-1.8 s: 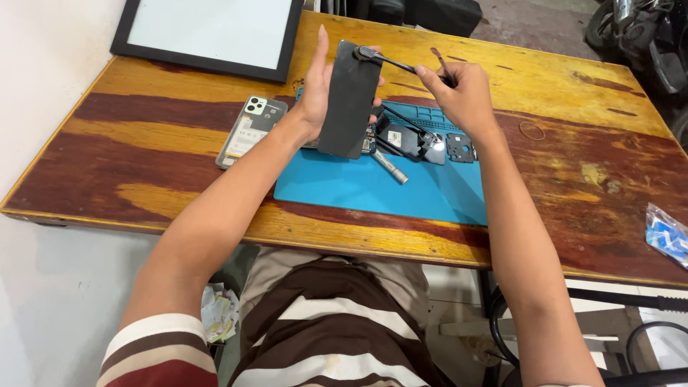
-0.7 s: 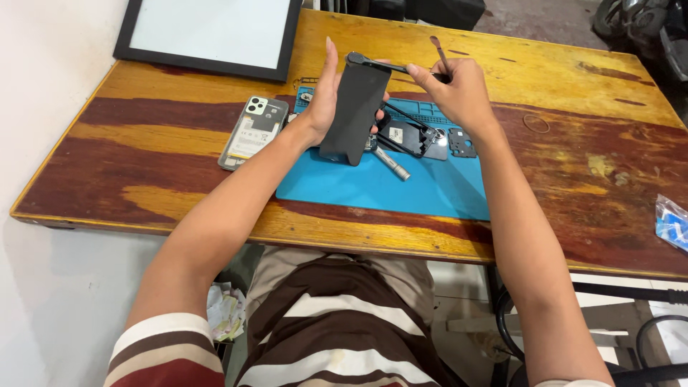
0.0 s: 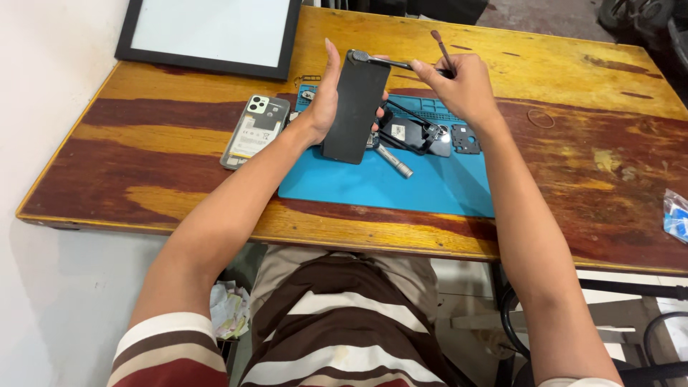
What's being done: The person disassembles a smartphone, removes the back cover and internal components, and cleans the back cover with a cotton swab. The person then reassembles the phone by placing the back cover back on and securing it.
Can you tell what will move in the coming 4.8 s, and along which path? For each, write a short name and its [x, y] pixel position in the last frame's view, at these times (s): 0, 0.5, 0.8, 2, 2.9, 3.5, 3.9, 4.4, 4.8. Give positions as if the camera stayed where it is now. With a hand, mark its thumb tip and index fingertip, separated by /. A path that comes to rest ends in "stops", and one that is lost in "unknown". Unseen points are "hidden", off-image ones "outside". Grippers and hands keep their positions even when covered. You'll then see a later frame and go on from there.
black cleaning brush: [399, 65] [404, 67] [410, 79] [391, 117] [393, 66] [416, 72] [406, 73] [388, 82] [388, 89]
thin flat-tipped scraper tool: [443, 51] [453, 50] [443, 65] [422, 83] [440, 59] [466, 62] [456, 60] [428, 70] [434, 73]
left hand: [326, 42]/[390, 57] [321, 42]/[388, 55] [319, 44]/[384, 58] [323, 43]/[385, 58] [331, 45]/[382, 71] [332, 52]/[377, 84] [335, 53]/[377, 88] [336, 55]/[382, 82] [335, 61]/[378, 87]
right hand: [414, 74]/[435, 96] [419, 78]/[440, 92] [422, 88]/[443, 98] [407, 107]/[429, 112] [413, 70]/[433, 90] [427, 74]/[446, 94] [422, 75]/[442, 86] [405, 83]/[431, 101] [408, 89]/[433, 105]

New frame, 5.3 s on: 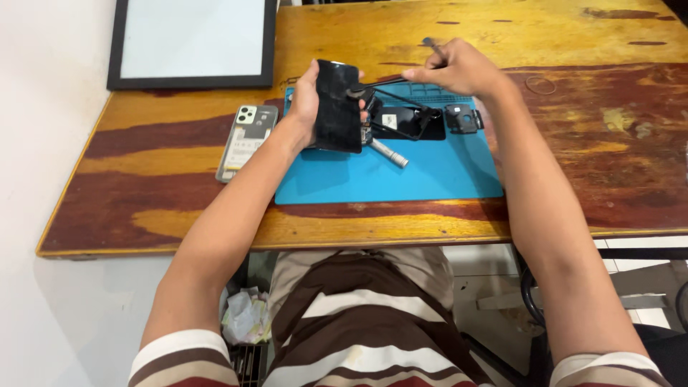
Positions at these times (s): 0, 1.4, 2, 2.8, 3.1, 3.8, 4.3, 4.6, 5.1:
phone display panel: [338, 106] [340, 102] [339, 104] [340, 103] [342, 101] [342, 102] [341, 105] [363, 116] [354, 120]
black cleaning brush: [396, 81] [366, 90] [382, 86] [389, 104] [378, 109] [389, 124] [412, 118] stops
thin flat-tipped scraper tool: [437, 52] [407, 66] [421, 59] [427, 59] [420, 67] [423, 77] [429, 77] [432, 76] [438, 76]
left hand: [311, 58]/[361, 73] [310, 58]/[360, 66] [309, 60]/[358, 66] [309, 59]/[358, 64] [307, 57]/[357, 62] [306, 56]/[356, 61] [346, 46]/[362, 61] [387, 90]/[367, 73] [393, 94]/[364, 72]
right hand: [401, 76]/[430, 87] [384, 88]/[418, 98] [394, 86]/[418, 96] [402, 95]/[434, 99] [396, 98]/[421, 101] [403, 114]/[428, 113] [419, 107]/[437, 100] [418, 94]/[430, 91] [432, 70]/[444, 79]

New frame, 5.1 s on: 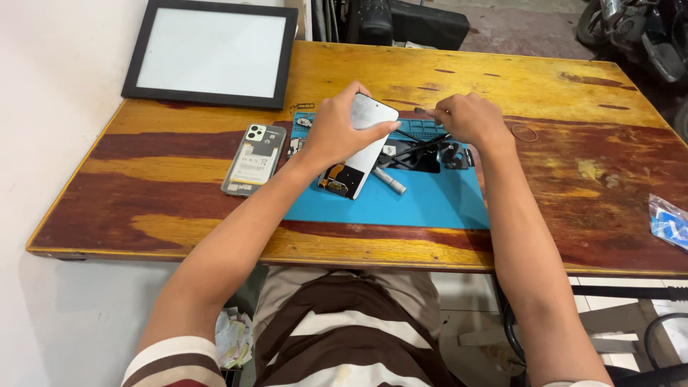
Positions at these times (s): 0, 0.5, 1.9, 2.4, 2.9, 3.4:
phone display panel: [359, 146] [357, 146] [348, 131] [305, 107] [322, 100] [420, 66]
thin flat-tipped scraper tool: [433, 115] [412, 104] hidden hidden hidden hidden
left hand: [397, 127]/[372, 106] [393, 125]/[367, 110] [370, 90]/[371, 101] [263, 52]/[295, 69] [280, 47]/[334, 40] [360, 145]/[348, 115]
right hand: [429, 109]/[439, 119] [402, 105]/[399, 99] [407, 118]/[415, 117] [406, 133]/[410, 128] [363, 129]/[361, 114] [430, 59]/[414, 48]

